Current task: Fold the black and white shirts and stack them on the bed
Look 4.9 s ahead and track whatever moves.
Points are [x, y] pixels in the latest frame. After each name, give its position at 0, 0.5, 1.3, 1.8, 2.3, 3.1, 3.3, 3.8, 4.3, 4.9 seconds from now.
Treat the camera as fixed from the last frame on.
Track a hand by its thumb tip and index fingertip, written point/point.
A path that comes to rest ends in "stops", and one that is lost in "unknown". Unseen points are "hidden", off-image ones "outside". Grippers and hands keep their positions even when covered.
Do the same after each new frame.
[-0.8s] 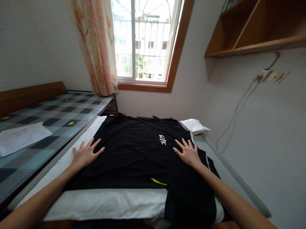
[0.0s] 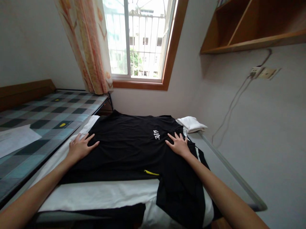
black T-shirt with white and yellow print: [136, 146] [136, 142] [137, 142] [138, 141] [136, 134] [137, 131] [136, 132] stops
white T-shirt: [136, 192] [136, 185] [139, 186] [141, 183] [142, 164] [142, 154] [141, 157] stops
plain black shirt: [129, 213] [128, 203] [129, 203] [129, 200] [130, 178] [131, 165] [131, 168] stops

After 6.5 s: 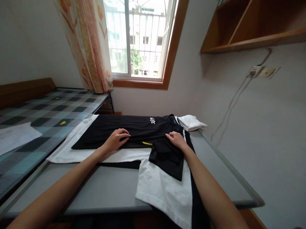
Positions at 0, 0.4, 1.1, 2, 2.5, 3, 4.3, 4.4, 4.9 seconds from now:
left hand: [129, 139]/[132, 138] [154, 147]/[161, 146] [153, 151]/[159, 151] [153, 150]/[155, 145] [154, 141]/[151, 141] [148, 135]/[150, 132] [153, 139]/[154, 134] [152, 141]/[153, 134] [150, 140]/[152, 133]
right hand: [166, 134]/[169, 140] [176, 127]/[175, 135] [182, 138]/[184, 139] [173, 153]/[174, 152] [173, 145]/[173, 145] [169, 135]/[167, 135] [162, 125]/[161, 125] [161, 125]/[159, 122] [173, 132]/[174, 134]

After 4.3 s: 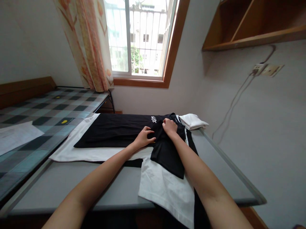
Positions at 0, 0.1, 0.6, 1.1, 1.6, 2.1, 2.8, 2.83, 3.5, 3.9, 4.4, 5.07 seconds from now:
left hand: [154, 138]/[155, 133] [154, 139]/[155, 133] [152, 139]/[154, 131] [153, 140]/[154, 130] [152, 138]/[152, 129] [152, 139]/[152, 129] [153, 139]/[152, 130] [153, 139]/[152, 129] [157, 142]/[157, 133] [158, 139]/[157, 134] [156, 125]/[153, 126] [153, 123]/[153, 121]
right hand: [163, 124]/[162, 123] [162, 124]/[161, 121] [174, 130]/[175, 132] [175, 131]/[175, 132] [176, 130]/[177, 132] [176, 129]/[178, 132] [178, 129]/[178, 130] [178, 128]/[178, 129] [160, 134]/[162, 128] [166, 132]/[166, 126] [164, 134]/[162, 132] [163, 135]/[163, 129]

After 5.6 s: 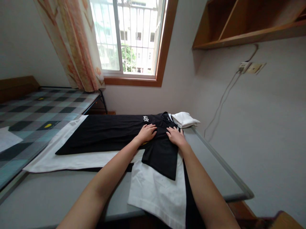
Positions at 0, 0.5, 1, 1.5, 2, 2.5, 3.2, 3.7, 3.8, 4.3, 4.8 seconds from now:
left hand: [157, 132]/[157, 129] [158, 132]/[155, 126] [156, 130]/[154, 126] [114, 140]/[117, 138] [101, 144]/[105, 143] [100, 144]/[101, 145] [98, 143]/[99, 145] [77, 144]/[86, 140] [72, 144]/[81, 140] [63, 133]/[67, 132] [79, 140]/[73, 144]
right hand: [166, 132]/[165, 128] [161, 134]/[160, 128] [161, 134]/[159, 129] [147, 143]/[144, 141] [145, 142]/[143, 141] [146, 140]/[144, 140] [146, 142]/[144, 141] [145, 142]/[144, 141] [146, 141]/[144, 141] [148, 140]/[146, 139] [146, 144]/[145, 144]

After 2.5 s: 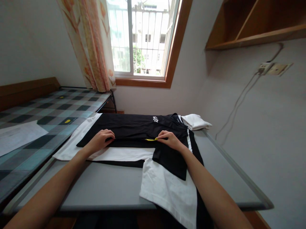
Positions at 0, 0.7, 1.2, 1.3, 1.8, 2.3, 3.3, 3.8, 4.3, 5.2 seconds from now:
left hand: [114, 140]/[115, 141] [112, 139]/[113, 141] [94, 139]/[101, 136] [90, 138]/[97, 136] [83, 128]/[86, 128] [96, 136]/[91, 139] [88, 130]/[86, 130] [91, 138]/[92, 136] [94, 141]/[97, 140] [94, 142]/[95, 140]
right hand: [157, 140]/[155, 139] [157, 141]/[155, 140] [156, 141]/[155, 141] [157, 140]/[155, 140] [159, 139]/[157, 139] [157, 143]/[156, 143] [158, 143]/[156, 143] [159, 145]/[155, 141] [180, 136]/[175, 135] [153, 146]/[152, 145]

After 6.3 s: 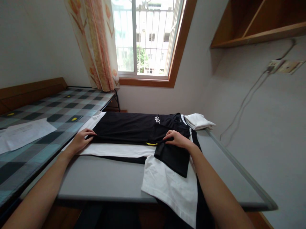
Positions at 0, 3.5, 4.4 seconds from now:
left hand: [96, 137]/[97, 136] [99, 119]/[99, 118] [143, 122]/[142, 123]
right hand: [166, 143]/[163, 140] [154, 124]/[156, 127] [180, 139]/[181, 140]

